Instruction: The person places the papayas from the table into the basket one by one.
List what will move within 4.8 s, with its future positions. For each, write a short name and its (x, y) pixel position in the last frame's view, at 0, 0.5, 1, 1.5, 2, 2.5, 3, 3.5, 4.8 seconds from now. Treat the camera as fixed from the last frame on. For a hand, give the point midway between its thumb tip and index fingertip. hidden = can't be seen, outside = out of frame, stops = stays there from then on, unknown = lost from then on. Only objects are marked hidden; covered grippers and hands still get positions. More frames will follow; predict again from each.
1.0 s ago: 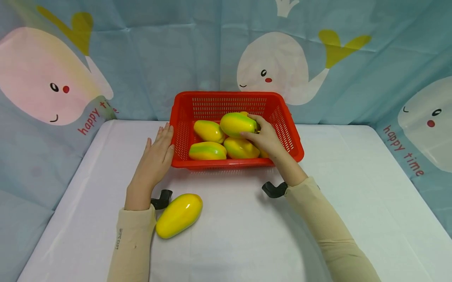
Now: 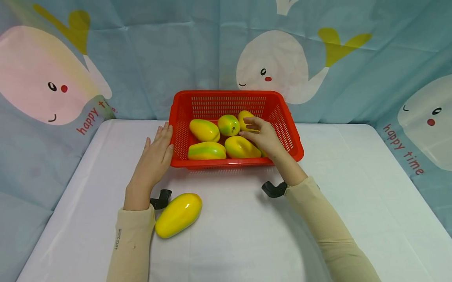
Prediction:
right hand: (238, 126) (238, 126) (239, 127) (234, 143) (216, 168) (200, 185) (188, 204) (186, 209) (185, 212)

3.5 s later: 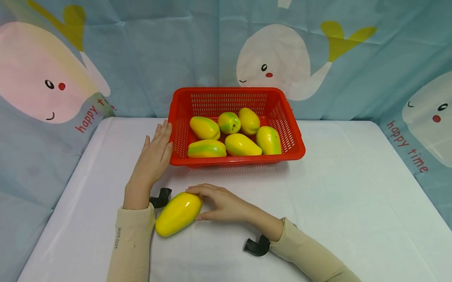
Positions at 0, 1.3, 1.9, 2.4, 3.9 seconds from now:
yellow papaya: (179, 214) (179, 217) (180, 219) (187, 213) (264, 129)
right hand: (186, 208) (185, 211) (185, 215) (191, 208) (270, 130)

